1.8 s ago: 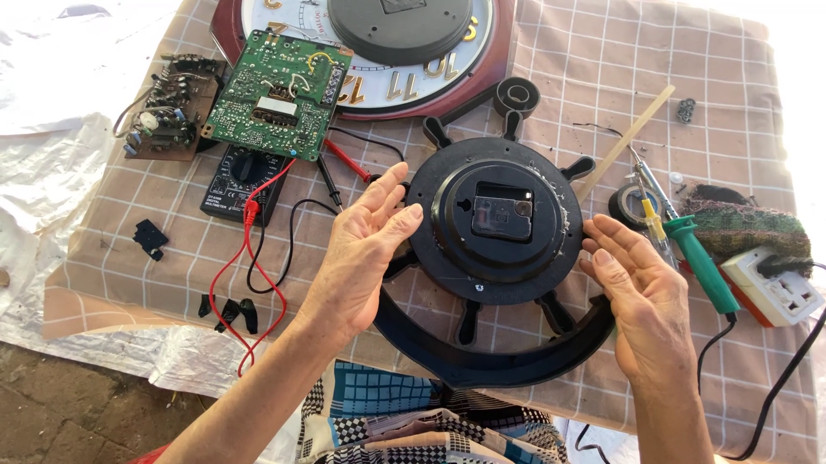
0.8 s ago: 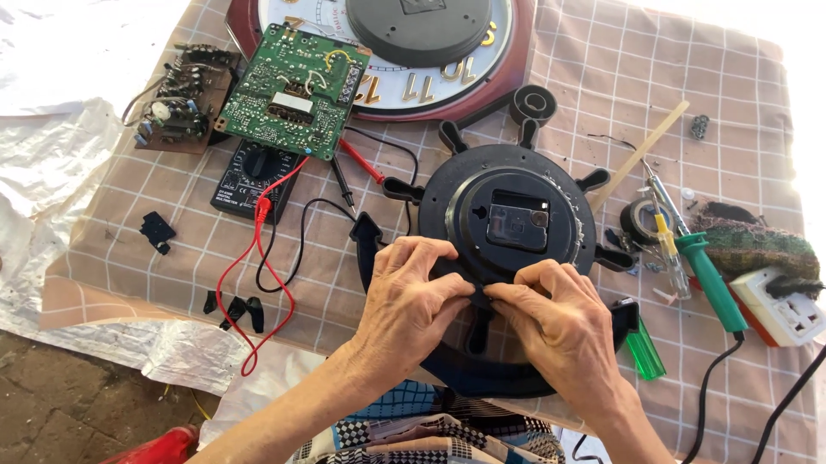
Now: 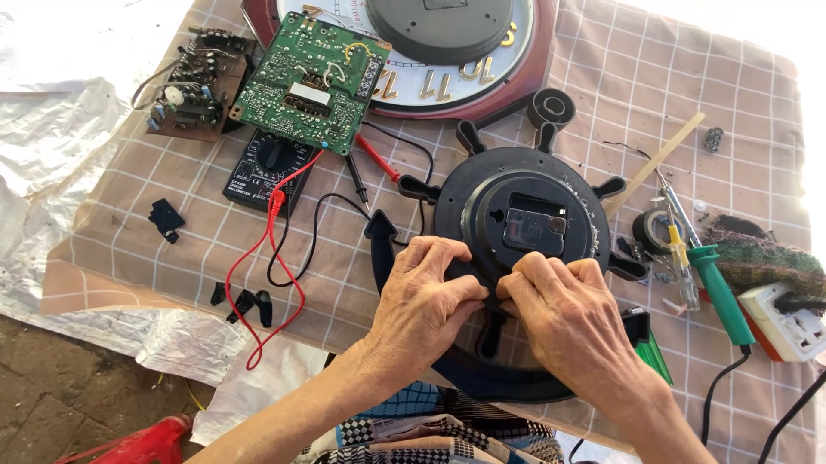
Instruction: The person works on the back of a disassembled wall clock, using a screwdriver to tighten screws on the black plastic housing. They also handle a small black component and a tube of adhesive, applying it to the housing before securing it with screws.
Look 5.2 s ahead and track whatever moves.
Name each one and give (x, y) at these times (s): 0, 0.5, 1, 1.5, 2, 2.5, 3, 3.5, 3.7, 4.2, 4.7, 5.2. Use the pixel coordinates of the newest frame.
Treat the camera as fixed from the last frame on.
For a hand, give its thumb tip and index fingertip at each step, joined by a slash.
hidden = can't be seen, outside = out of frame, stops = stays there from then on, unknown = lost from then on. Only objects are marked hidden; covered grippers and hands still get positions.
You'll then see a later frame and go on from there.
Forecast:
clear and yellow tester screwdriver: (680, 256) (680, 256) (680, 256) (680, 256) (680, 256) (662, 253) (711, 308) (589, 303) (581, 300) (576, 296) (553, 295) (563, 296)
left hand: (483, 298)/(480, 293) (482, 296)/(479, 293) (484, 297)/(482, 291) (484, 298)/(483, 297) (488, 304)/(487, 302) (487, 307)/(486, 303) (486, 307)/(480, 302) (484, 307)/(478, 301) (484, 308)/(476, 300) (482, 306)/(478, 300) (484, 307)/(477, 299) (547, 304)/(546, 296)
right hand: (513, 290)/(511, 294) (511, 288)/(512, 299) (507, 322)/(506, 297) (510, 340)/(517, 296) (677, 310)/(708, 292) (663, 285)/(682, 278) (736, 309)/(748, 291) (593, 307)/(600, 289) (582, 303)/(589, 288) (574, 296)/(581, 283) (516, 269)/(606, 311) (532, 310)/(558, 262)

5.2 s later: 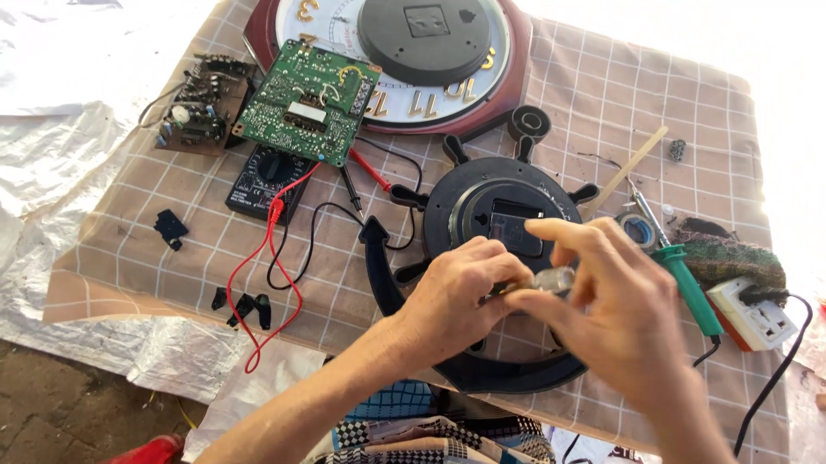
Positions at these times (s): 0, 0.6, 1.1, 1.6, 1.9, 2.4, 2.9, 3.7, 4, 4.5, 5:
clear and yellow tester screwdriver: (539, 284) (540, 291) (537, 283) (556, 308) (557, 305) (565, 279) (573, 280) (567, 279) (575, 280) (578, 288) (571, 291)
left hand: (527, 293)/(526, 286) (538, 301)/(534, 287) (528, 295)/(520, 299) (551, 306)/(546, 287) (554, 317)/(532, 289) (548, 306)/(554, 293) (550, 299)/(534, 290) (550, 298)/(545, 274) (552, 302)/(557, 278) (559, 304)/(560, 281) (555, 304)/(537, 286)
right hand: (511, 294)/(532, 251) (531, 301)/(531, 263) (520, 277)/(543, 280) (533, 298)/(531, 278) (556, 296)/(547, 280) (546, 285)/(572, 284) (519, 293)/(544, 272) (539, 282)/(548, 275) (558, 284)/(543, 267) (542, 291)/(545, 276) (524, 296)/(555, 289)

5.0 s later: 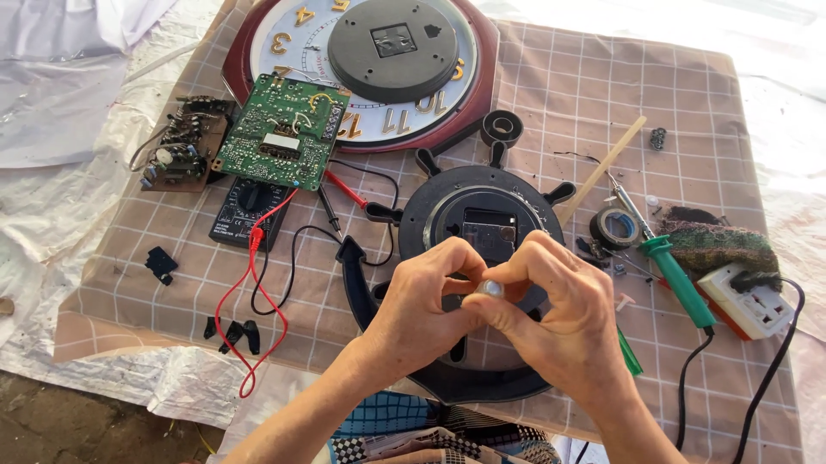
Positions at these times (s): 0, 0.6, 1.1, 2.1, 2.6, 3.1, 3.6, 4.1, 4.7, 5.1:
clear and yellow tester screwdriver: (488, 290) (494, 288) (496, 288) (598, 248) (604, 259) (615, 259) (616, 254) (615, 256) stops
left hand: (501, 302)/(484, 286) (495, 298)/(486, 293) (496, 298)/(487, 290) (399, 238)/(402, 200) (412, 248)/(413, 206) (404, 236)/(401, 200) (393, 224)/(385, 201) (409, 238)/(397, 203) (410, 244)/(407, 206) (411, 249)/(408, 211)
right hand: (465, 297)/(495, 289) (463, 299)/(495, 281) (465, 297)/(495, 279) (574, 249)/(580, 219) (578, 252)/(580, 216) (585, 249)/(586, 218) (582, 242)/(585, 214) (585, 245)/(584, 219) stops

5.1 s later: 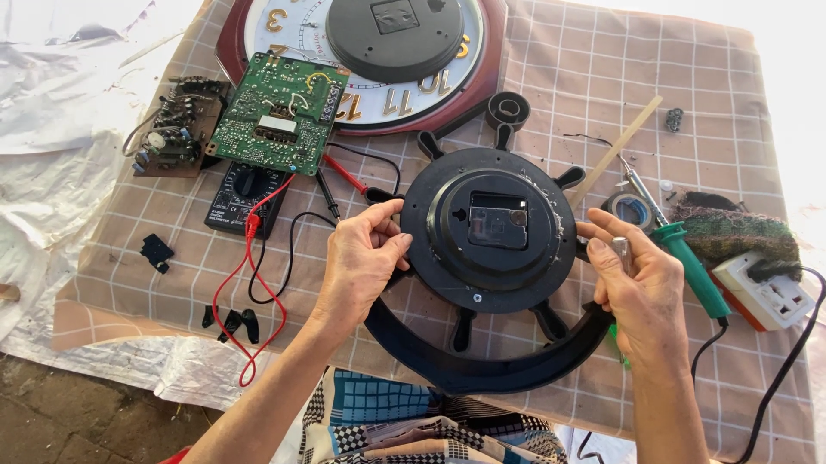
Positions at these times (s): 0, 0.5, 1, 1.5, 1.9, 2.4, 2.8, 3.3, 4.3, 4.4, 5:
clear and yellow tester screwdriver: (622, 253) (615, 254) (611, 257) (607, 256) (632, 251) (543, 283) (525, 276) (514, 273) (502, 279) (501, 287) (502, 271)
right hand: (590, 242)/(590, 214) (585, 246)/(586, 216) (582, 246)/(586, 215) (581, 244)/(584, 215) (607, 236)/(605, 218) (570, 268)/(545, 266) (543, 262)/(525, 262) (528, 250)/(513, 262) (503, 267)/(494, 269) (484, 291)/(476, 281) (461, 281)/(501, 276)

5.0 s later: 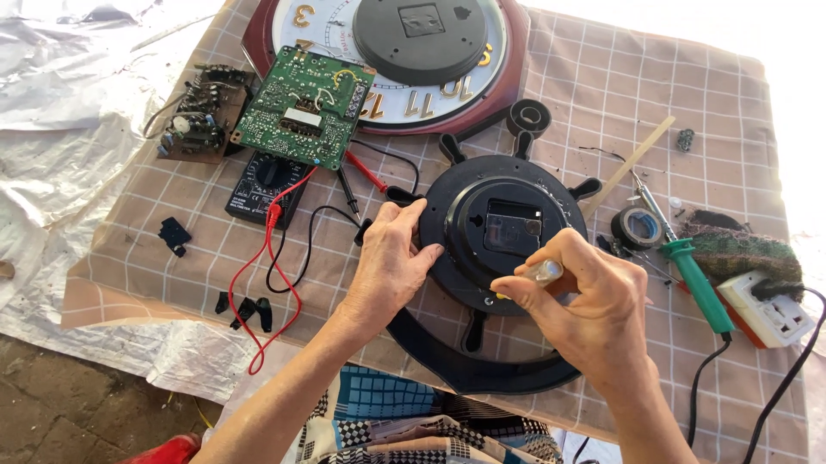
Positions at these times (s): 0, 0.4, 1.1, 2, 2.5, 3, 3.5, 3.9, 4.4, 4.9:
clear and yellow tester screwdriver: (533, 277) (524, 282) (544, 289) (536, 292) (592, 305) (813, 355) (698, 306) (669, 293) (669, 280) (703, 280)
left hand: (436, 250)/(433, 209) (438, 248)/(430, 202) (437, 251)/(430, 203) (439, 254)/(437, 213) (445, 253)/(440, 208) (448, 246)/(435, 197) (423, 225)/(420, 195) (412, 229)/(407, 201) (411, 231)/(410, 203) (427, 230)/(424, 204)
right hand: (492, 285)/(531, 282) (524, 285)/(512, 246) (527, 269)/(535, 261) (553, 278)/(534, 273) (643, 305)/(615, 293) (801, 308)/(821, 300) (684, 294)/(672, 276) (667, 289)/(655, 268) (663, 282)/(658, 274) (667, 271)/(671, 263)

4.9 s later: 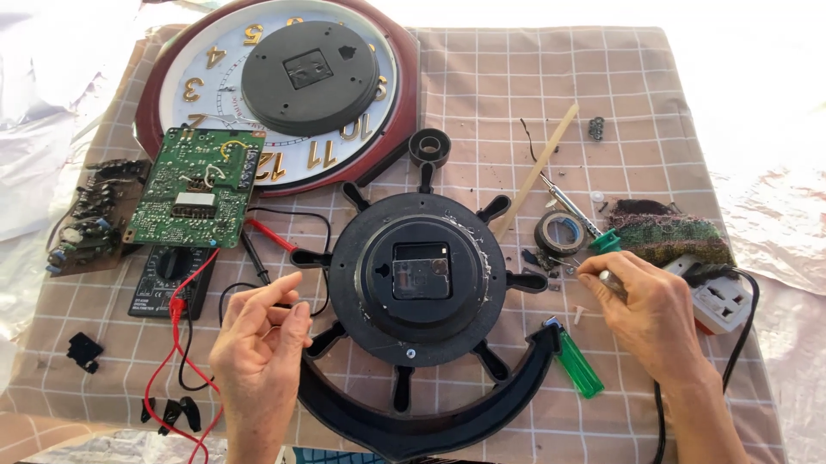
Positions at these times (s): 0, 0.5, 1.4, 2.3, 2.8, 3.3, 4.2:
clear and yellow tester screwdriver: (613, 285) (573, 270) (588, 278) (591, 312) (610, 290) (600, 305) (573, 280)
black ship-wheel and anchor wall clock: (417, 282) (417, 282) (417, 282) (417, 282) (417, 282) (417, 282) (421, 254)
left hand: (302, 305)/(298, 277) (340, 301)/(337, 272) (347, 298)/(329, 265) (304, 337)/(309, 328) (306, 329)/(314, 321) (294, 364)/(307, 350) unknown
right hand: (579, 281)/(580, 272) (527, 274)/(531, 276) (546, 275)/(550, 291) (540, 317)/(553, 341) (562, 305)/(572, 328) (550, 319)/(561, 333) (534, 280)/(537, 290)

